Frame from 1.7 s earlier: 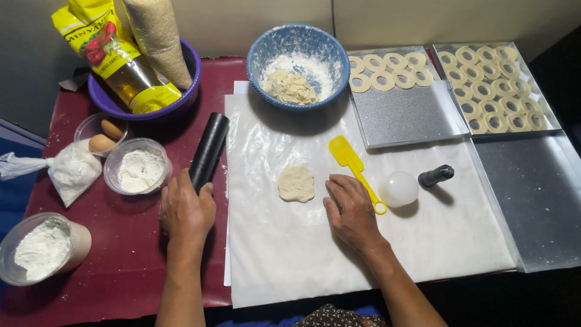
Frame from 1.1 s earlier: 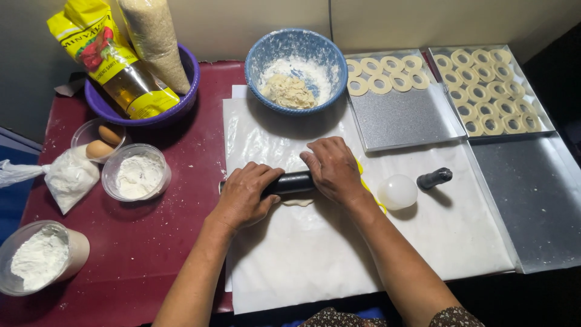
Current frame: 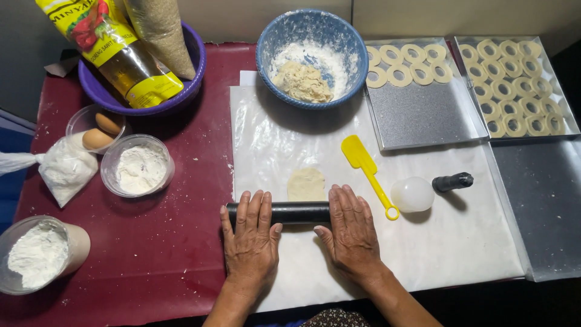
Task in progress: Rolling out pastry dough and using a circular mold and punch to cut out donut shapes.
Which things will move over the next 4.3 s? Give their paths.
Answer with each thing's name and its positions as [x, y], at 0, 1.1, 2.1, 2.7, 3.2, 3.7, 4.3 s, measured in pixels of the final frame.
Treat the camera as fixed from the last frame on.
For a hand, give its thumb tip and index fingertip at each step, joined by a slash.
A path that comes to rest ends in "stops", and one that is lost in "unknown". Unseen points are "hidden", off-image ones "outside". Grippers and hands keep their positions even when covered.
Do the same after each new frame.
black rolling pin: [289, 213] [292, 165] [294, 199] [284, 210] [282, 197] [289, 203] [299, 213]
left hand: [280, 226]/[267, 195] [274, 132]/[263, 134] [285, 208]/[261, 176] [274, 231]/[256, 206] [284, 221]/[261, 208] [292, 226]/[268, 210] [293, 234]/[271, 211]
right hand: [317, 229]/[335, 191] [319, 135]/[328, 142] [316, 204]/[335, 170] [323, 202]/[321, 186] [277, 140]/[294, 148] [303, 165]/[311, 141] [322, 219]/[340, 186]

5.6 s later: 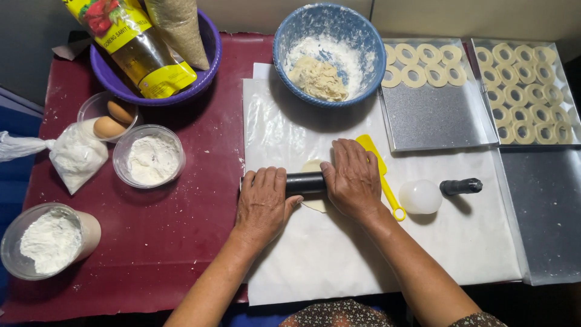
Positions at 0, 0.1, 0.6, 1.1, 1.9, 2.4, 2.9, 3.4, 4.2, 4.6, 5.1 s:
black rolling pin: [302, 183] [302, 187] [302, 207] [306, 211] [303, 177] [309, 207] [311, 234] [299, 187] [298, 200] [295, 213] [275, 180]
flat piece of pastry dough: [313, 169] [313, 169] [313, 169] [313, 169] [323, 175] [321, 204] stops
left hand: [303, 202]/[281, 171] [303, 205]/[281, 175] [303, 224]/[283, 194] [307, 220]/[285, 203] [298, 151]/[279, 145] [305, 209]/[282, 174] [293, 248]/[287, 217] [293, 203]/[278, 182] [304, 217]/[289, 187] [300, 227]/[292, 193] [286, 194]/[269, 168]
right hand: [325, 164]/[336, 143] [325, 171]/[337, 148] [328, 207]/[344, 176] [332, 214]/[346, 184] [324, 148]/[335, 147] [330, 211]/[350, 176] [343, 251]/[347, 222] [307, 149]/[322, 157] [326, 205]/[347, 179] [316, 253]/[343, 216] [304, 159]/[316, 165]

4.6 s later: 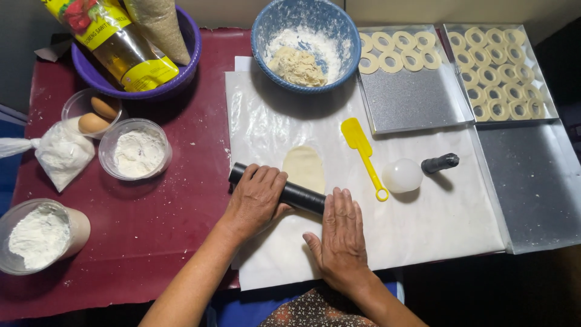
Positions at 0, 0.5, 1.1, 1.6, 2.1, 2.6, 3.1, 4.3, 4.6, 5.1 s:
black rolling pin: [286, 193] [265, 163] [271, 201] [285, 222] [284, 178] [286, 201] [256, 206] [181, 174] stops
translucent white cup mold: [402, 175] [402, 175] [402, 175] [402, 175] [402, 175] [402, 175] [402, 175] [380, 172] [339, 174] [304, 177]
left hand: [292, 208]/[283, 175] [278, 178]/[260, 153] [288, 212]/[268, 188] [298, 235]/[283, 208] [298, 190]/[282, 170] [302, 217]/[292, 189] [266, 219]/[254, 192] [267, 172]/[252, 150] stops
right hand: [308, 231]/[333, 194] [293, 142]/[305, 148] [294, 189]/[308, 153] [323, 231]/[338, 197] [305, 143]/[320, 153] [317, 218]/[339, 184] [355, 234]/[364, 206] [370, 184]/[397, 152] [335, 190]/[349, 151] [304, 195]/[303, 158]

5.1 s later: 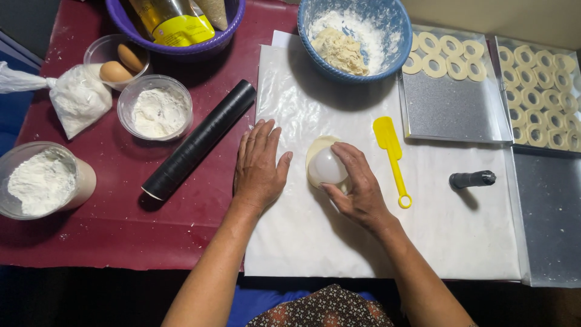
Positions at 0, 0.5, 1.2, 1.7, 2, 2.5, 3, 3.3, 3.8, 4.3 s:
right hand: [323, 187]/[332, 147] [325, 187]/[332, 149] [336, 189]/[323, 149] [337, 191]/[318, 152] [321, 188]/[327, 149] [334, 190]/[320, 152] [323, 188]/[328, 148] [328, 188]/[327, 150] [320, 188]/[332, 151] [349, 187]/[309, 172]

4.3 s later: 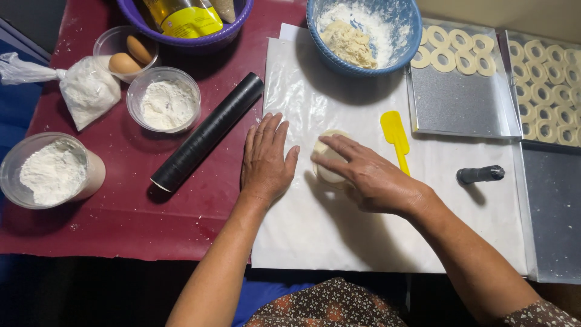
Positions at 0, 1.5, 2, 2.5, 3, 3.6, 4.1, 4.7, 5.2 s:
translucent white cup mold: [333, 164] [447, 201] [454, 193] stops
small black cylindrical punch: [480, 174] [480, 174] [480, 174] [490, 176] [370, 159] [347, 160] [345, 161] stops
right hand: [354, 181]/[315, 165] [434, 211]/[456, 181] [445, 202]/[473, 177] [492, 179]/[505, 167] [372, 167]/[376, 147] [348, 169]/[347, 146] [349, 168]/[343, 149] [347, 168]/[342, 150] [347, 169]/[341, 156]

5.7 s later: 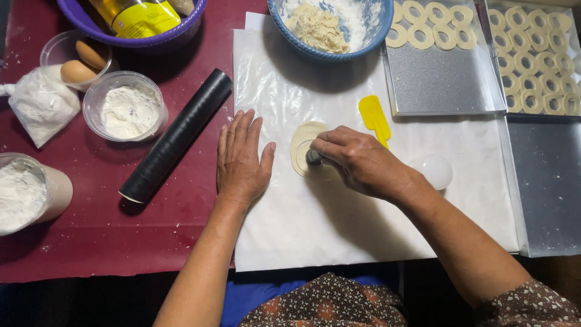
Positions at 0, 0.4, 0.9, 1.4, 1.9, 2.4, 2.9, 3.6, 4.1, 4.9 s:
small black cylindrical punch: [317, 156] [315, 156] [317, 151] [322, 155] [471, 135] [473, 142] stops
strip of dough trimming: hidden hidden hidden hidden hidden hidden hidden [296, 198] [295, 180] [304, 177]
left hand: [272, 145]/[259, 119] [271, 144]/[259, 118] [270, 145]/[257, 118] [271, 145]/[259, 118] [272, 144]/[259, 118] [273, 144]/[260, 119] [272, 145]/[260, 119] [270, 146]/[261, 123] [295, 187]/[297, 169] [311, 190]/[301, 159]
right hand: [323, 160]/[313, 147] [321, 161]/[313, 147] [317, 160]/[319, 138] [340, 161]/[319, 141] [480, 142]/[484, 122] [456, 131]/[460, 117] [319, 126]/[321, 123] [305, 223]/[312, 222] [312, 182]/[311, 175] [324, 166]/[323, 154]

